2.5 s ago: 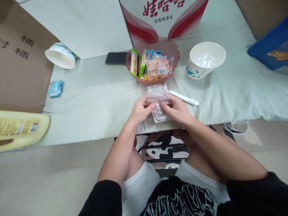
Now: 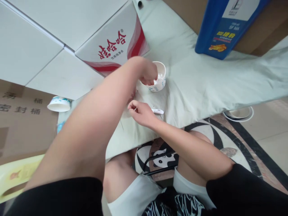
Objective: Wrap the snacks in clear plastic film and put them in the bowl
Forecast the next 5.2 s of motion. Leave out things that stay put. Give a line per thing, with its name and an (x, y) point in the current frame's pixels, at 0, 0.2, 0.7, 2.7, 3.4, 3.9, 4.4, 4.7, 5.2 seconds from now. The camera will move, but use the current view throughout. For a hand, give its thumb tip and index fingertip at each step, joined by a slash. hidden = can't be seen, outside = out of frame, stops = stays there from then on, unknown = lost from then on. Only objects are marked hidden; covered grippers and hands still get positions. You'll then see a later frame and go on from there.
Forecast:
clear plastic film: (157, 80) (150, 80) hidden hidden hidden hidden hidden hidden hidden
clear plastic film: hidden hidden hidden (66, 133) (107, 127) (117, 121) (121, 122) (120, 123) (116, 121)
bunch of blue snack packets: (60, 127) (60, 127) (60, 127) (66, 132) (114, 122) (117, 121) (119, 123) (118, 123) (116, 120)
white utility knife: (156, 111) (156, 111) (156, 111) (156, 111) (156, 111) (156, 111) (146, 111) (137, 116) (129, 119)
left hand: (158, 67)/(153, 66) (140, 67)/(134, 73) (112, 126)/(106, 135) unknown
right hand: (130, 110)/(130, 111) (130, 113)/(130, 114) (127, 128)/(127, 127) (69, 144)/(68, 139) (105, 129)/(106, 117) (125, 125)/(127, 119) (144, 115)/(144, 114) (133, 121)/(133, 119) (124, 121)/(127, 117)

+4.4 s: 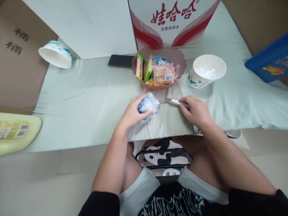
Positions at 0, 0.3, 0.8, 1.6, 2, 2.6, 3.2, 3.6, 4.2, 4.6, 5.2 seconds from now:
clear plastic film: (150, 104) (152, 104) (153, 101) (147, 95) (154, 98) (139, 97) (152, 108) (153, 102) (146, 103) (149, 116) (152, 117)
bunch of blue snack packets: (148, 105) (148, 105) (150, 99) (144, 94) (152, 96) (136, 95) (154, 109) (160, 102) (159, 102) (159, 102) (160, 105)
white utility knife: (177, 103) (173, 104) (167, 104) (169, 99) (160, 104) (170, 102) (188, 105) stops
left hand: (150, 111)/(149, 96) (147, 108)/(143, 89) (156, 103)/(145, 89) (153, 100)/(138, 87) (156, 107)/(147, 89) (141, 102)/(125, 87) (151, 107)/(144, 94) (134, 104)/(129, 98) (130, 109)/(127, 112) (134, 107)/(129, 102) (153, 111)/(144, 98)
right hand: (180, 105)/(178, 104) (173, 107)/(173, 105) (165, 104)/(165, 100) (165, 101)/(169, 98) (160, 108)/(162, 107) (171, 106)/(171, 104) (161, 117)/(155, 107) (186, 102)/(183, 88) (175, 110)/(169, 107) (170, 117)/(167, 116) (164, 112)/(157, 99)

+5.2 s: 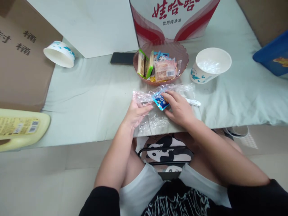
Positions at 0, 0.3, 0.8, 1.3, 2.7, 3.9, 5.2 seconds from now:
clear plastic film: (154, 113) (158, 110) (157, 111) (159, 109) (155, 108) (164, 112) (168, 145)
bunch of blue snack packets: (162, 101) (169, 100) (168, 101) (195, 56) (167, 48) stops
left hand: (154, 107)/(146, 94) (154, 106)/(150, 94) (150, 106)/(147, 97) (145, 100)/(141, 98) (141, 104)/(136, 98) (138, 103)/(132, 103) (149, 121)/(156, 111)
right hand: (166, 108)/(159, 95) (162, 108)/(160, 93) (164, 106)/(160, 97) (183, 71)/(196, 47) (173, 111)/(172, 98) (215, 95)/(194, 114) (166, 103)/(161, 111)

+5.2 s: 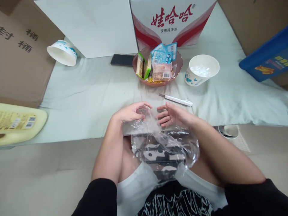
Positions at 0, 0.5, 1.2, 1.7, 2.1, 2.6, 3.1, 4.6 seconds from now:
clear plastic film: (163, 141) (157, 135) (157, 114) (155, 116) (164, 111) (162, 110) (160, 110) (158, 110)
left hand: (145, 118)/(152, 109) (144, 111)/(156, 99) (152, 99)/(148, 96) (157, 106)/(156, 102) (154, 113)/(156, 112) (149, 102)/(148, 98) (148, 110)/(151, 108) (150, 107)/(146, 107)
right hand: (161, 102)/(157, 110) (158, 124)/(154, 122) (162, 103)/(164, 98) (168, 105)/(170, 102) (178, 94)/(184, 87) (172, 102)/(182, 85) (172, 109)/(169, 104) (169, 108)/(172, 107)

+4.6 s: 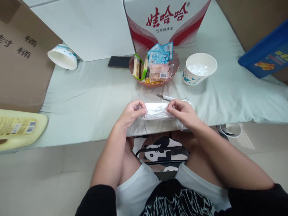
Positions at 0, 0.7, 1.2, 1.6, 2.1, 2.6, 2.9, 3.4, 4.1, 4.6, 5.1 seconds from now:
clear plastic film: (156, 111) (151, 111) (159, 116) (159, 110) (151, 89) (187, 74) (204, 67) (202, 68) (201, 69) (201, 69) hidden
left hand: (148, 109)/(144, 108) (155, 110)/(153, 112) (151, 107)/(150, 110) (158, 111)/(152, 100) (153, 93)/(146, 93) unknown
right hand: (166, 108)/(170, 108) (157, 114)/(158, 105) (164, 110)/(163, 111) (160, 111)/(164, 98) (175, 95)/(174, 95) (178, 90)/(177, 92) (178, 91)/(176, 93) (177, 92)/(176, 94) (167, 100)/(166, 101) (154, 108)/(152, 109) (87, 86)/(80, 80)

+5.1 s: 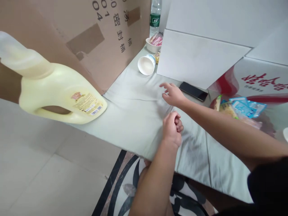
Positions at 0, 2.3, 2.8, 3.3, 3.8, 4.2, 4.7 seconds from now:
yellow snack packet: (157, 58) (151, 66) (150, 66) (145, 80) (146, 86) stops
dark red snack packet: hidden hidden hidden (144, 63) (146, 89) stops
white bowl of snacks: (153, 45) (153, 45) (153, 45) (153, 45) (144, 54) (139, 65) (134, 78)
pink snack packet: (157, 40) (157, 40) (157, 40) (157, 40) (157, 40) (157, 40) (146, 78)
right hand: (163, 95)/(158, 87) (148, 59)/(152, 55) (150, 60)/(154, 56) (139, 74)/(139, 73) (143, 65)/(145, 59) (136, 75)/(138, 78) (143, 80)/(142, 68)

